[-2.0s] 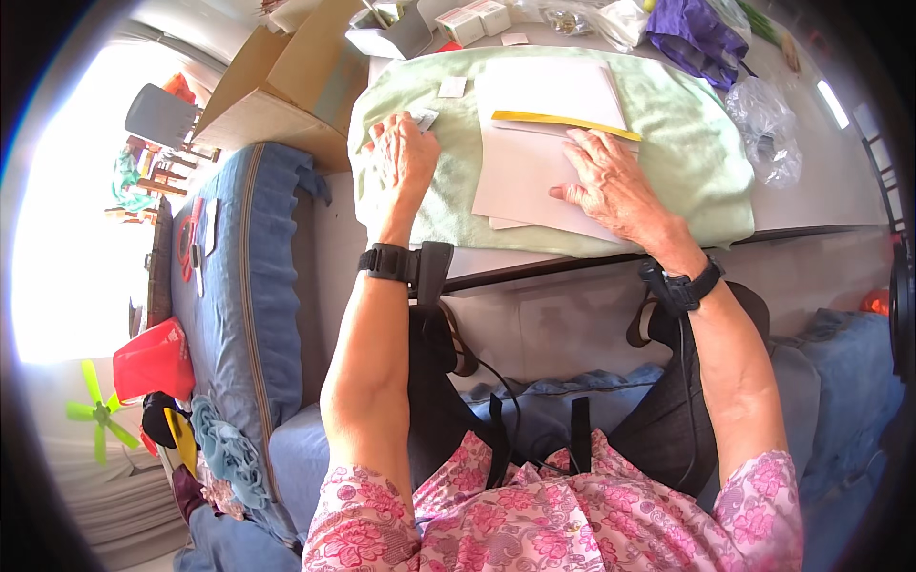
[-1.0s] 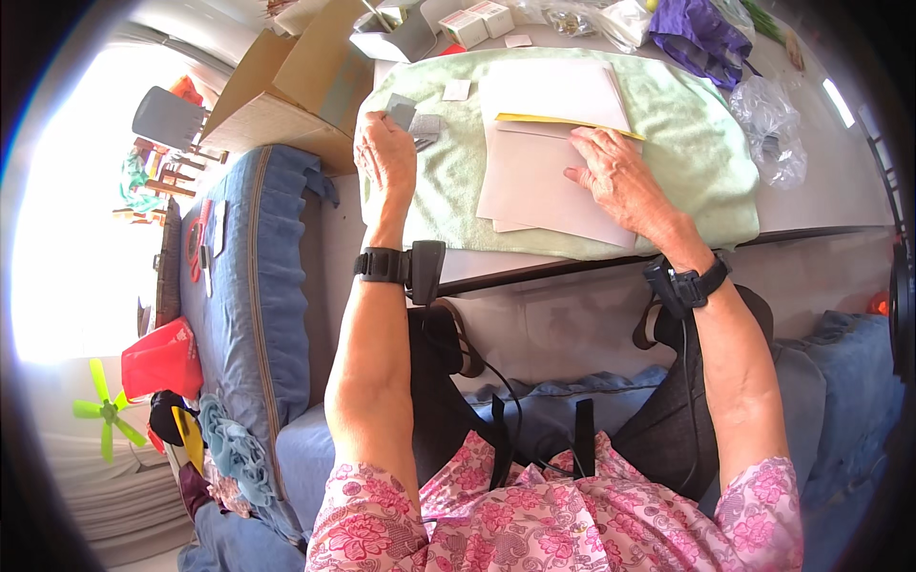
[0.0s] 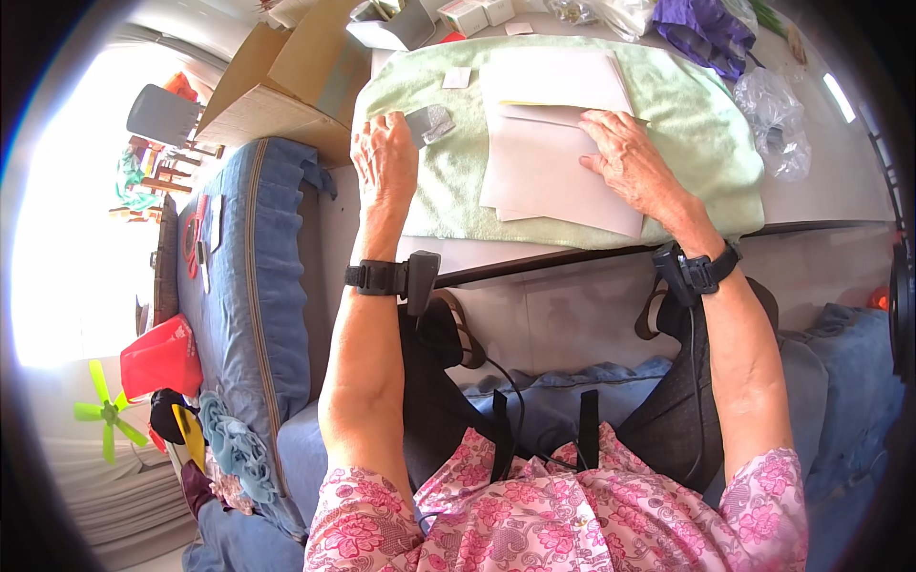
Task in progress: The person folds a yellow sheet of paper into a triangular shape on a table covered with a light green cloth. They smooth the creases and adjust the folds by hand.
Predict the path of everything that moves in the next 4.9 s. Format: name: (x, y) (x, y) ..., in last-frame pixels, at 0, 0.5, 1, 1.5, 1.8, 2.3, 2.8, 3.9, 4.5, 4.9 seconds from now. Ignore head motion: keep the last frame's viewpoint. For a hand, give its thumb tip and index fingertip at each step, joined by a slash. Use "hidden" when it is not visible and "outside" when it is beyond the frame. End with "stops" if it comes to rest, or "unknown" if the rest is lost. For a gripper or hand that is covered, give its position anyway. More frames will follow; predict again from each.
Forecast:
small silver paper square: (417, 124) (425, 134) (428, 146) (430, 147) (431, 149) (446, 162) (434, 143) (527, 148) (530, 149) (534, 142)
left hand: (396, 127)/(396, 122) (405, 139)/(406, 129) (412, 147)/(411, 136) (422, 156)/(419, 141) (427, 158)/(424, 143) (443, 174)/(444, 160) (423, 140)/(417, 136) (504, 138)/(509, 160) (504, 129)/(518, 160) (509, 139)/(513, 146)
right hand: (585, 155)/(586, 123) (586, 157)/(587, 125) (585, 156)/(586, 125) (586, 157)/(586, 125) (586, 157)/(586, 126) (586, 157)/(585, 126) (586, 157)/(587, 127) (563, 158)/(548, 115) (549, 156)/(537, 139) (546, 157)/(546, 153)

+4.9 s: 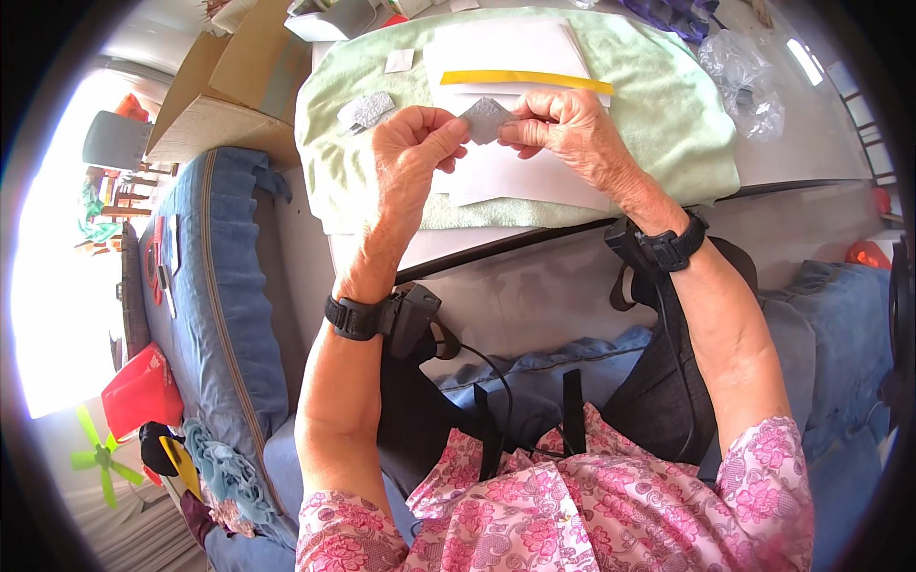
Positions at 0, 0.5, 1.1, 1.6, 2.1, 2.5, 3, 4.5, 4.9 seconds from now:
small silver paper square: (485, 119) (481, 118) (489, 119) (498, 124) (491, 125) (494, 123) (504, 115) (535, 112) (529, 104)
small silver paper square: hidden hidden (473, 127) (479, 132) (443, 132) (396, 133) stops
left hand: (458, 117)/(462, 126) (449, 120)/(458, 130) (449, 122)/(461, 133) (457, 127)/(469, 135) (428, 120)/(439, 128) (361, 125)/(351, 142) (482, 125)/(485, 142) (517, 106)/(516, 118) (506, 94)/(504, 106)
right hand: (500, 133)/(500, 129) (504, 111)/(494, 130) (511, 103)/(489, 130) (513, 117)/(495, 119) (508, 120)/(503, 123) (508, 121)/(506, 128) (506, 117)/(505, 125) (573, 84)/(562, 86) (576, 84)/(566, 84)

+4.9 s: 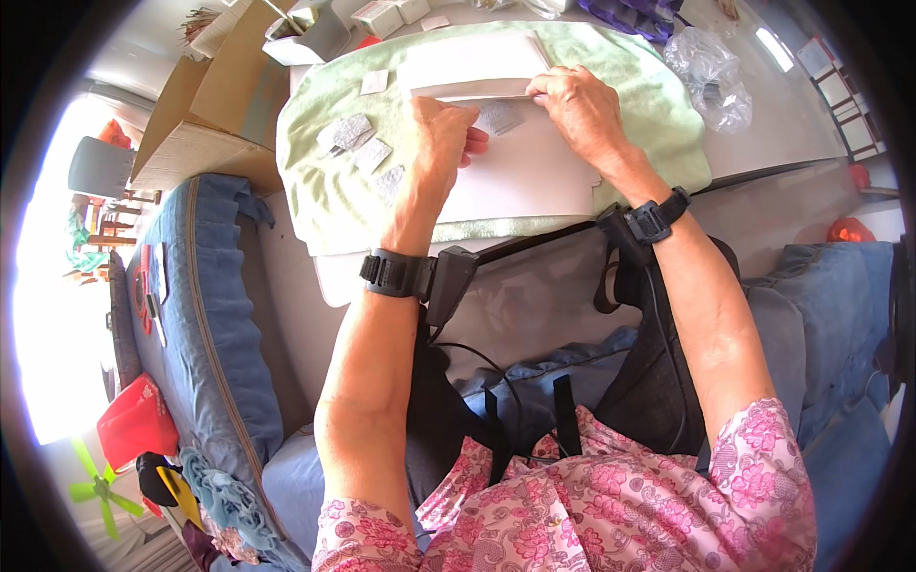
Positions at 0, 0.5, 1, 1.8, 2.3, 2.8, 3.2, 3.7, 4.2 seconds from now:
yellow paper sheet with white back: (508, 150) (503, 156) (503, 156) (503, 161) (503, 170) (503, 180) (505, 174) (499, 163) (501, 155)
small silver paper square: (497, 117) (503, 136) (503, 136) (503, 136) (503, 136) (503, 136) (503, 136) (503, 136) hidden
small silver paper square: (391, 180) (391, 180) (394, 180) (367, 147) (369, 155) stops
left hand: (476, 109)/(475, 120) (393, 167)/(376, 154) (401, 197)/(392, 179) (360, 148)/(362, 152) (465, 227)/(448, 172) (449, 257)/(467, 197) (443, 218)/(447, 209) (442, 182)/(442, 176) (439, 163)/(438, 156)
right hand: (543, 94)/(534, 95) (543, 102)/(533, 99) (545, 103)/(536, 100) (545, 108)/(535, 105) (541, 109)/(535, 107) (542, 116)/(533, 115) (546, 120)/(533, 117) (538, 132)/(533, 126) (539, 126)/(540, 118)

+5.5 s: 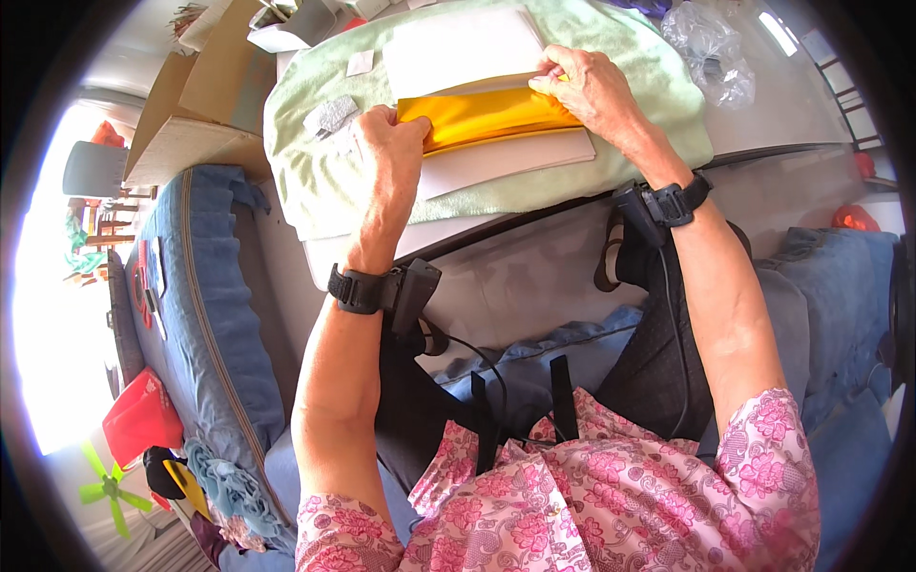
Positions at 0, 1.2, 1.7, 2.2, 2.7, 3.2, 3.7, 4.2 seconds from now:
yellow paper sheet with white back: (484, 117) (492, 111) (495, 110) (498, 106) (499, 103) (495, 102) stops
left hand: (419, 122)/(409, 124) (437, 117)/(405, 108) (469, 114)/(462, 95) (475, 110)/(469, 94) (472, 106)/(465, 92) (465, 104)/(457, 92) (472, 98)/(468, 89) (474, 98)/(463, 92)
right hand: (535, 80)/(545, 75) (491, 138)/(488, 109) (489, 140)/(486, 110) (497, 135)/(483, 107) (494, 131)/(478, 104) (488, 126)/(473, 103) (476, 125)/(467, 100) (483, 126)/(487, 98)

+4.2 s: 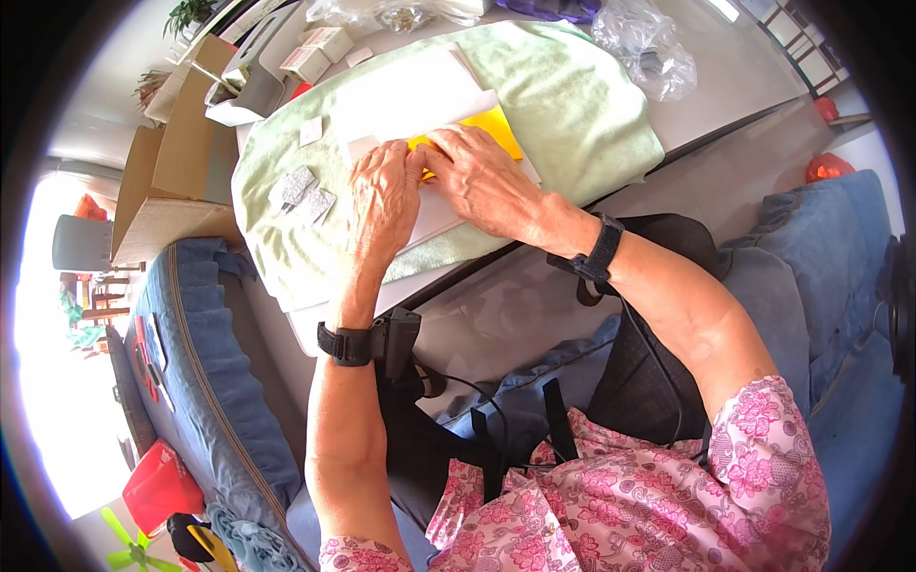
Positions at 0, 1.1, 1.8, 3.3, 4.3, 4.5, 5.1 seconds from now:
left hand: (417, 153)/(408, 147) (422, 164)/(413, 154) (451, 178)/(422, 144) (441, 189)/(418, 144) (435, 178)/(413, 148) (407, 188)/(388, 156) (362, 207)/(351, 171)
right hand: (431, 178)/(430, 149) (434, 197)/(433, 150) (452, 182)/(434, 142) (460, 184)/(472, 129) (473, 169)/(471, 129) (477, 166)/(471, 129) (504, 164)/(492, 145)

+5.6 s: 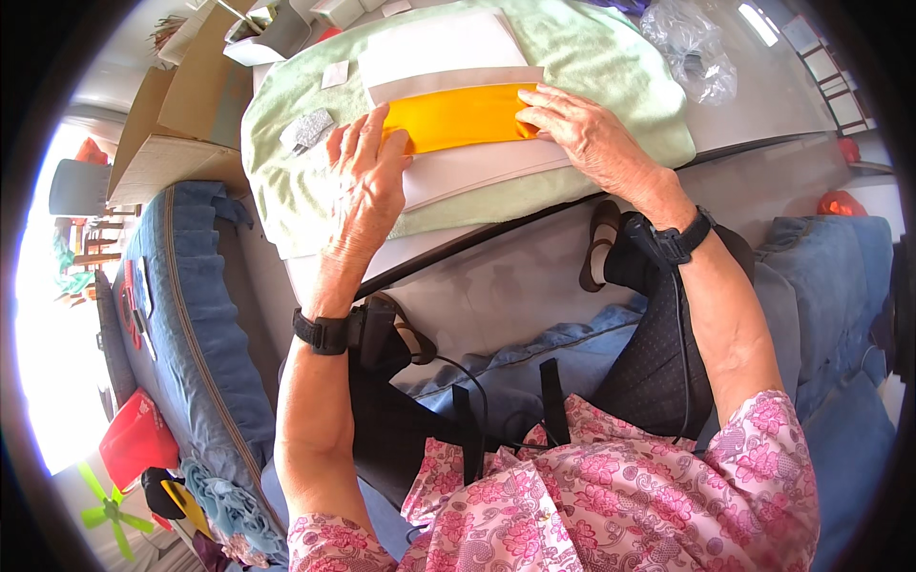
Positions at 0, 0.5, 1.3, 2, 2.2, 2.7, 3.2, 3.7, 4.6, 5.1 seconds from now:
yellow paper sheet with white back: (462, 114) (457, 111) (455, 107) (442, 109) (440, 108) (440, 100) stops
left hand: (400, 154)/(401, 136) (398, 152)/(399, 139) (367, 152)/(371, 141) (467, 148)/(472, 141) (458, 151)/(470, 139) (463, 150)/(474, 141) (465, 136)/(462, 131) (460, 136)/(453, 132) (455, 139)/(450, 133) (451, 137)/(441, 135)
right hand: (553, 127)/(528, 112) (526, 140)/(527, 114) (539, 127)/(527, 114) (517, 134)/(518, 130) (515, 132)/(512, 131) (515, 134)/(516, 132) (520, 124)/(518, 116) (515, 118)/(517, 114) (527, 130)/(530, 118) (524, 122)/(529, 114)

